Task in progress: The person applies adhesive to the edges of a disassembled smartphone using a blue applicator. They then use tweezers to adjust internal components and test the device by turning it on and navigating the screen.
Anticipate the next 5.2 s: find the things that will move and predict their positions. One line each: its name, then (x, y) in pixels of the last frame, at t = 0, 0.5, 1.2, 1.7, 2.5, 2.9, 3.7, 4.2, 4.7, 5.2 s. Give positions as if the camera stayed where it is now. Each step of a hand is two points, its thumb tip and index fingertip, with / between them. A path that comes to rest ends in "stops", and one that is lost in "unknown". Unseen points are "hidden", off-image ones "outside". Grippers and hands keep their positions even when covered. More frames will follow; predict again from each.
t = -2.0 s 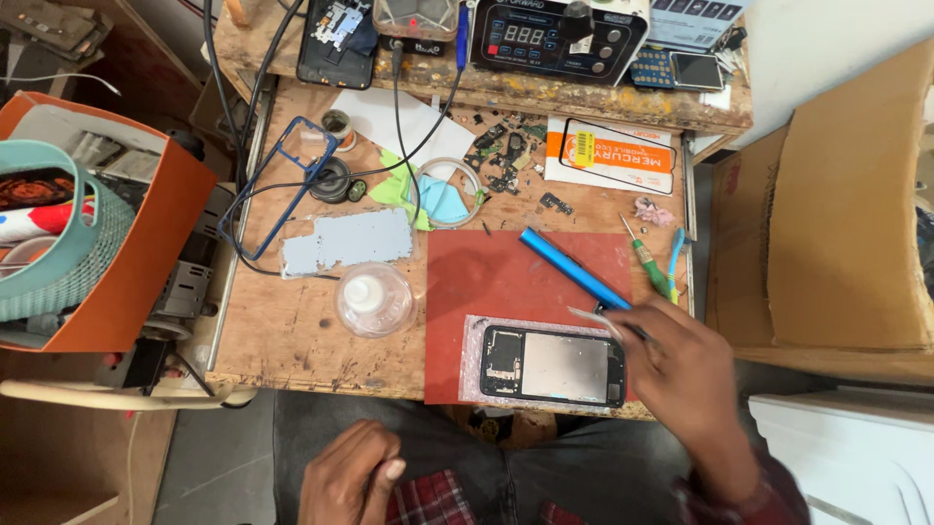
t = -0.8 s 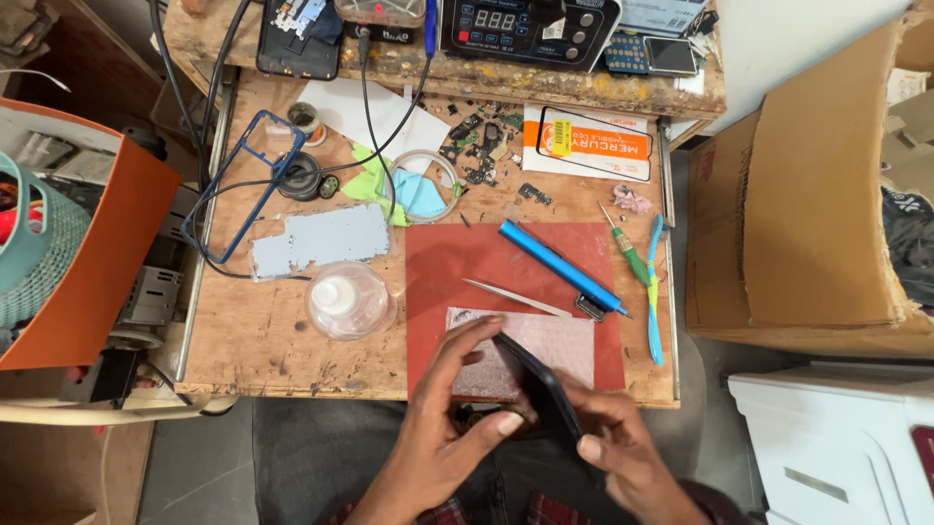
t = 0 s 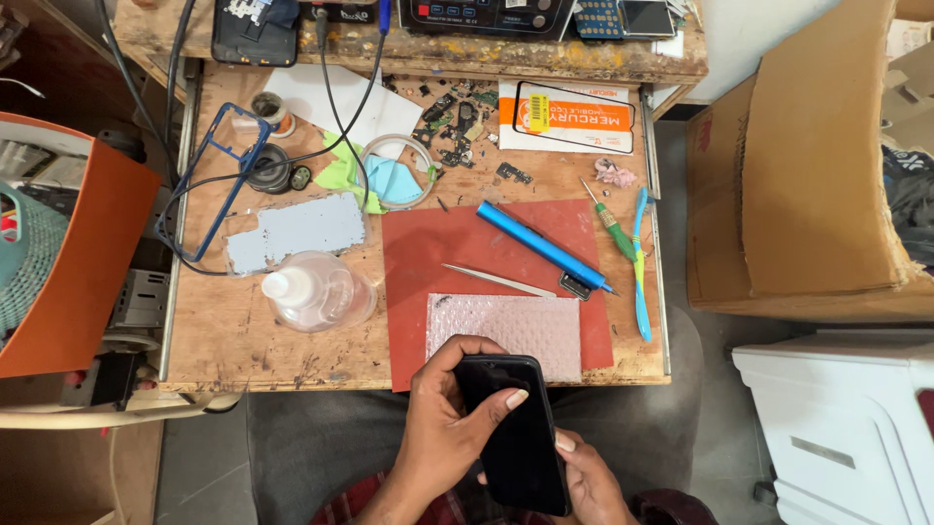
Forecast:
black smartphone: (514, 433) (518, 436) (533, 418) (520, 419) (515, 411) (506, 417) stops
left hand: (520, 392)/(504, 361) (517, 406)/(507, 356) (510, 399)/(464, 303) (488, 388)/(482, 327) (480, 382)/(476, 322) (471, 379)/(469, 321) (473, 381)/(472, 324) (485, 393)/(477, 331) (476, 390)/(477, 339) (472, 391)/(476, 340)
right hand: (570, 444)/(531, 434) (571, 442)/(518, 438) (588, 421)/(531, 410) (522, 474)/(523, 378) (538, 444)/(524, 380) (534, 480)/(524, 382) (542, 459)/(521, 385) stops

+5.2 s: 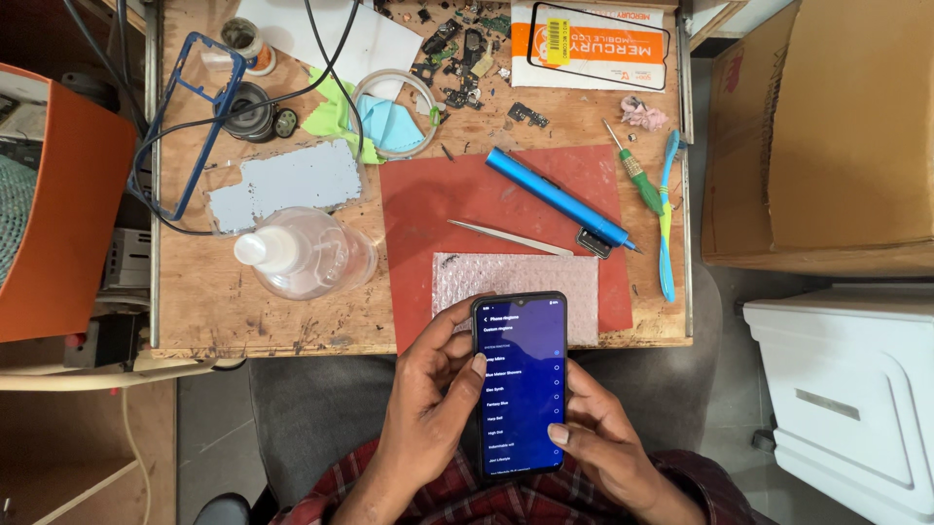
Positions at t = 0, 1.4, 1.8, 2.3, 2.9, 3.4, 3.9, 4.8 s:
left hand: (481, 357)/(486, 302) (469, 337)/(482, 298) (468, 338)/(479, 298) (469, 337)/(479, 297) (470, 346)/(483, 309) (460, 345)/(470, 325) (464, 345)/(470, 328) (453, 345)/(469, 325)
right hand: (551, 428)/(528, 354) (538, 454)/(535, 341) (539, 457)/(531, 345) (553, 434)/(533, 351) (555, 431)/(531, 349) (549, 432)/(527, 357) (549, 438)/(522, 362) (550, 440)/(526, 358)

